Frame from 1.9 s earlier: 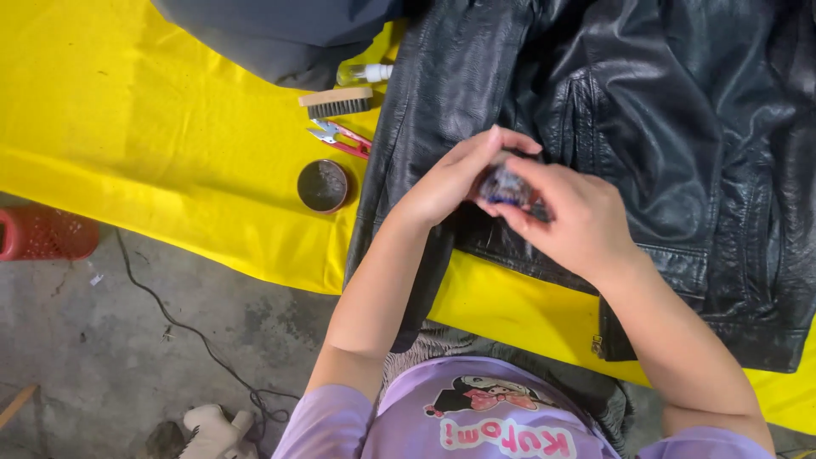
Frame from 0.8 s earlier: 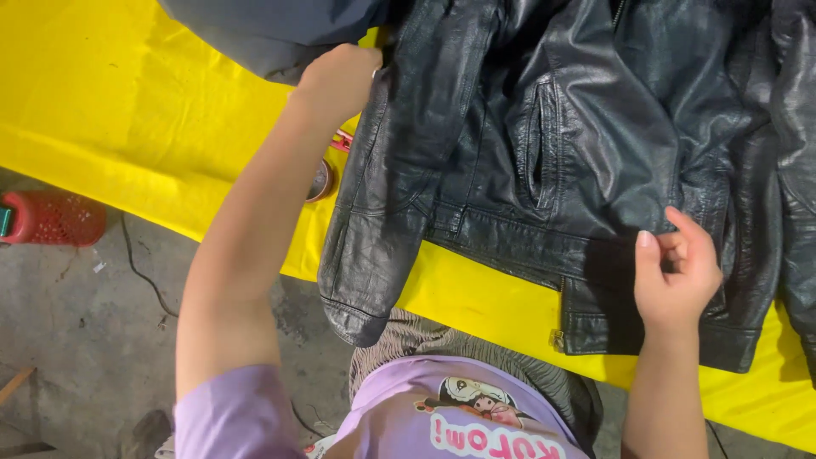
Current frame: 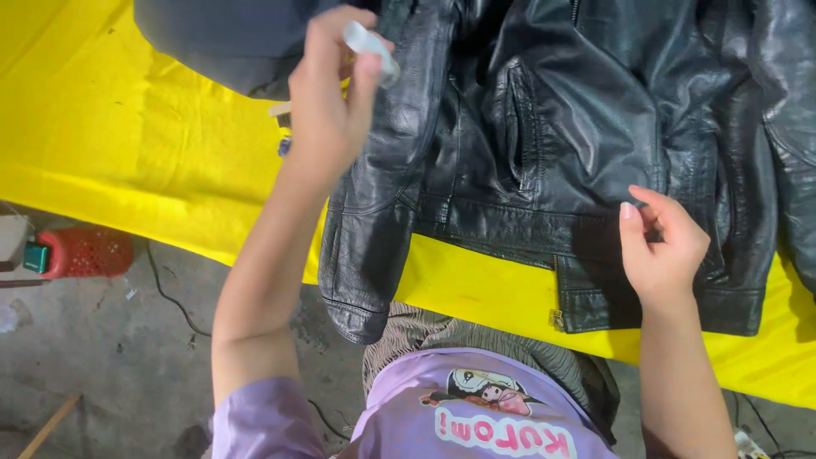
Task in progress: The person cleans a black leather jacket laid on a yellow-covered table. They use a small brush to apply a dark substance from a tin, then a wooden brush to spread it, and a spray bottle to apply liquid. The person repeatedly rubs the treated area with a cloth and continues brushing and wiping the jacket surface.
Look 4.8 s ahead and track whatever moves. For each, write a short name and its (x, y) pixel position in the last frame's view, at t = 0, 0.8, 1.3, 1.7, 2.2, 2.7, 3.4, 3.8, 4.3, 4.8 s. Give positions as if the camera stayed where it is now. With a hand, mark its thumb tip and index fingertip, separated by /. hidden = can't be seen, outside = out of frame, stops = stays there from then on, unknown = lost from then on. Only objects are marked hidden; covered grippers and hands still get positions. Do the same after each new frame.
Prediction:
small spray bottle with white top: (374, 54) (514, 148) (444, 217) (485, 214) (507, 238) (563, 234) (479, 233) (431, 233) (312, 87) (327, 79)
left hand: (367, 54)/(363, 24) (516, 156)/(535, 147) (465, 218)/(440, 216) (500, 213)/(479, 205) (520, 239)/(494, 230) (580, 233)/(551, 227) (622, 274)/(591, 260) (450, 235)/(424, 236) (323, 83)/(328, 81) (337, 79)/(325, 59)
right hand: (624, 206)/(630, 190) (652, 217)/(636, 195) (665, 229)/(631, 199) (666, 234)/(631, 198) (667, 243)/(629, 203) (673, 237)/(635, 206) (806, 223)/(757, 226) (754, 228)/(713, 243) (723, 216)/(691, 229) (704, 214)/(674, 226)

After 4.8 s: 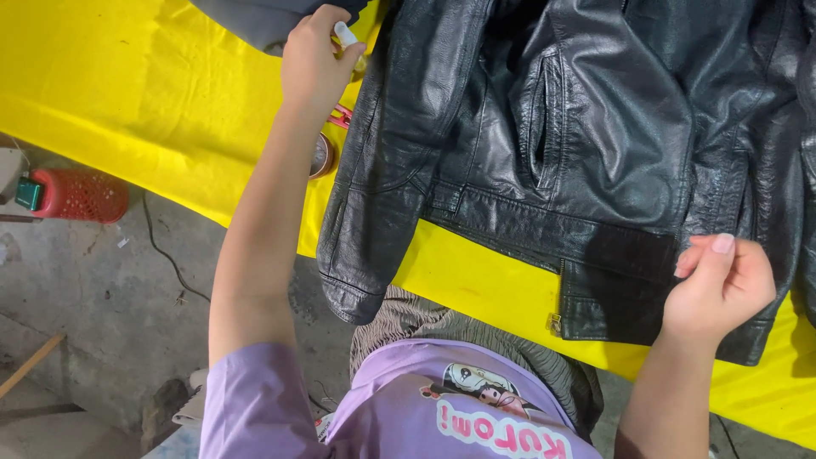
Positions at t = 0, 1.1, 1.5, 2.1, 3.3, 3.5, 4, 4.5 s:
small spray bottle with white top: (349, 42) (349, 59) stops
small grey cloth pad: hidden (294, 110) (298, 139) (302, 143) (313, 136) (312, 139) (284, 138) (306, 140)
left hand: (360, 44)/(350, 20) (290, 118)/(297, 97) (294, 149)/(301, 127) (302, 159)/(301, 137) (316, 136)/(312, 141) (314, 138)/(311, 143) (289, 138)/(286, 126) (313, 143)/(307, 132)
right hand: (728, 237)/(692, 245) (709, 230)/(682, 244) (707, 232)/(682, 247) (753, 247)/(744, 248) (708, 235)/(732, 240) (703, 237)/(729, 242) stops

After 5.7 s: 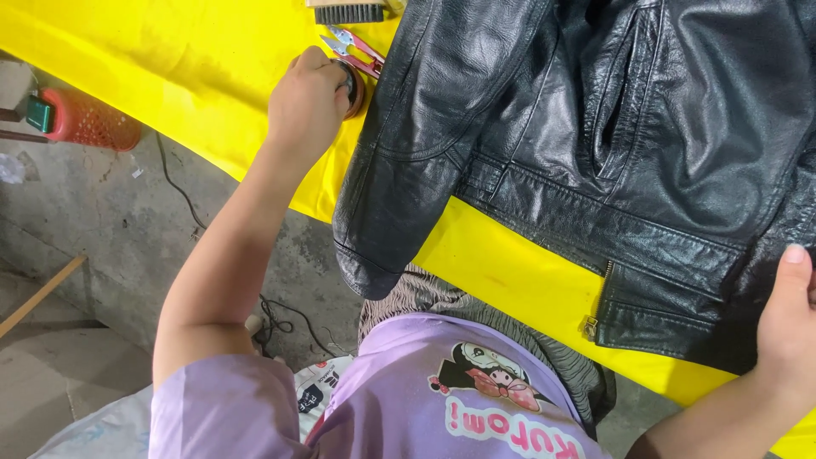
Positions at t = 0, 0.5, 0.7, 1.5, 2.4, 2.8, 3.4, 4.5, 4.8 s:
small grey cloth pad: (347, 80) (340, 71) (497, 167) hidden hidden (578, 182) hidden (751, 331) (815, 317)
black leather jacket: (637, 130) (637, 130) (637, 130) (637, 130) (637, 130) (637, 130) (637, 130) (684, 146) (678, 146)
left hand: (348, 89)/(343, 80) (351, 84)/(352, 62) (466, 160)/(481, 156) (626, 220)/(647, 212) (736, 259)/(731, 263) (537, 193)/(565, 193) (750, 279)/(741, 290) (671, 307)/(706, 313) (733, 300)/(771, 302)

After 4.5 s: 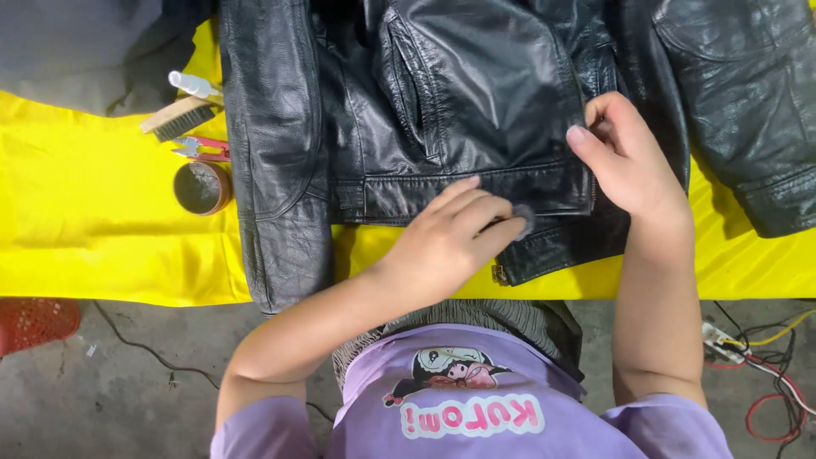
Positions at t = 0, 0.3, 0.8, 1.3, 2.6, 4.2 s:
small grey cloth pad: (520, 219) (568, 186) (379, 191) (578, 169) (289, 211) (134, 217)
black leather jacket: (497, 102) (493, 104) (488, 109) (489, 106) (487, 106) (382, 94)
left hand: (499, 230)/(517, 222) (545, 201)/(564, 188) (376, 216)/(387, 197) (550, 192)/(565, 178) (290, 223)/(293, 213) (516, 184)/(521, 165)
right hand: (571, 133)/(585, 134) (574, 147)/(577, 123) (574, 147)/(581, 124) (576, 142)/(581, 123) (575, 139)/(583, 121) (428, 132)/(446, 86)

